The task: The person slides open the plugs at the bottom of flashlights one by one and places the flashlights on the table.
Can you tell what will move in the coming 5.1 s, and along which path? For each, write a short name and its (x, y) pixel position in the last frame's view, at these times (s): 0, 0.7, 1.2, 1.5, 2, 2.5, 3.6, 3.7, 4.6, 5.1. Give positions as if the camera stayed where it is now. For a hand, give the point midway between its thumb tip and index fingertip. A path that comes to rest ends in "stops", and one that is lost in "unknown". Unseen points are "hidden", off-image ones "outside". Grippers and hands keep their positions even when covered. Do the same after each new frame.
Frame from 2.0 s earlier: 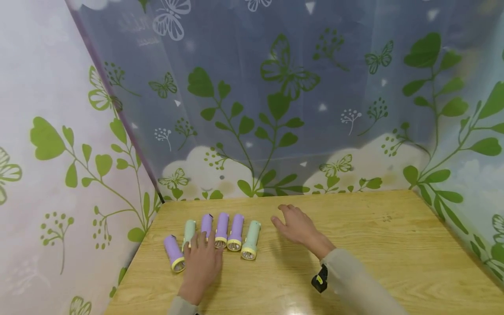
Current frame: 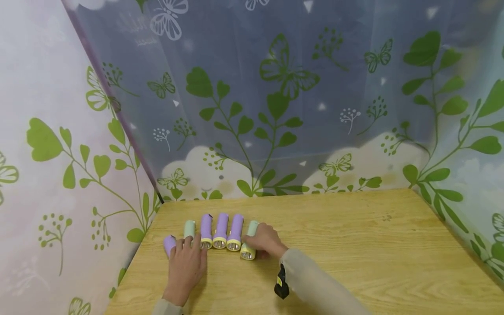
mint green flashlight: (250, 240) (253, 240) (256, 238) (258, 236) (268, 233) (273, 229) (281, 223) stops
left hand: (206, 236) (209, 236) (216, 230) (224, 224) (239, 216) (256, 210) (273, 202) stops
right hand: (250, 236) (253, 233) (255, 233) (257, 232) (265, 229) (272, 223) (278, 218) (278, 218) (277, 214) (278, 213)

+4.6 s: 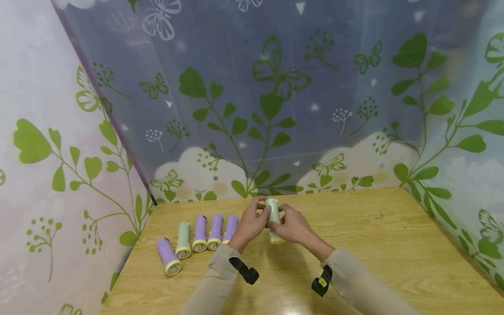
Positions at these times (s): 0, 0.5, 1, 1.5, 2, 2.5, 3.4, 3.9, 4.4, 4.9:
mint green flashlight: (274, 220) (276, 220) (275, 220) (276, 219) (277, 217) (277, 217) (277, 217) (277, 217) (280, 215) (284, 214)
right hand: (271, 214) (272, 213) (272, 212) (273, 210) (275, 209) (275, 209) (275, 209) (275, 209) (278, 207) (283, 204)

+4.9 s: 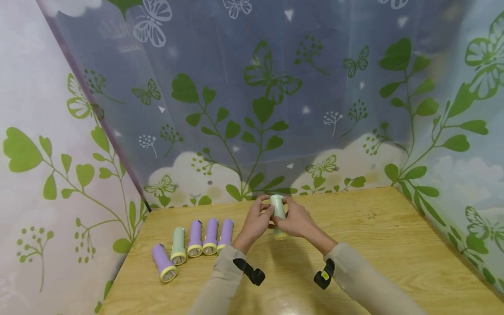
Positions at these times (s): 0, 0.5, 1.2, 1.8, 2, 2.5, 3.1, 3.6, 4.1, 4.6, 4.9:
mint green flashlight: (279, 216) (287, 214) (296, 216) (307, 222) (309, 225) (312, 228) (312, 231) stops
left hand: (272, 198) (280, 210) (293, 216) (303, 221) (305, 223) (309, 227) stops
right hand: (277, 206) (285, 204) (293, 208) (304, 214) (306, 216) (306, 221) (306, 225) (307, 227) (307, 228) (307, 225) (309, 222)

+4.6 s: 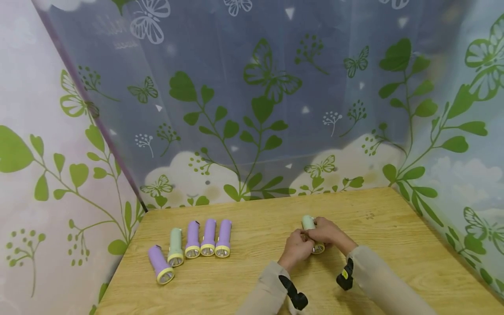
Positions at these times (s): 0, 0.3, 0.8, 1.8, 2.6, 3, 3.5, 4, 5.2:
purple flashlight: (224, 238) (224, 238) (224, 238) (224, 238) (224, 238) (224, 238) (223, 238) (225, 238) (245, 232)
left hand: (307, 233) (307, 231) (292, 223) (234, 208) (199, 219) (189, 224) (183, 228) (183, 228) (208, 219)
right hand: (306, 225) (308, 223) (308, 206) (273, 201) (247, 218) (235, 229) (226, 235) (225, 237) (245, 229)

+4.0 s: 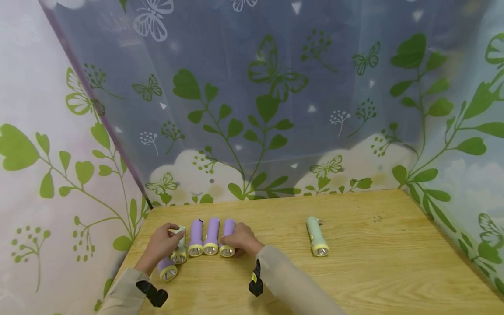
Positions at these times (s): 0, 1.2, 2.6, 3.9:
purple flashlight: (228, 238) (248, 232) (263, 226) (265, 229)
left hand: (186, 227) (211, 219) (247, 206) (257, 208)
right hand: (229, 236) (248, 229) (262, 223) (264, 226)

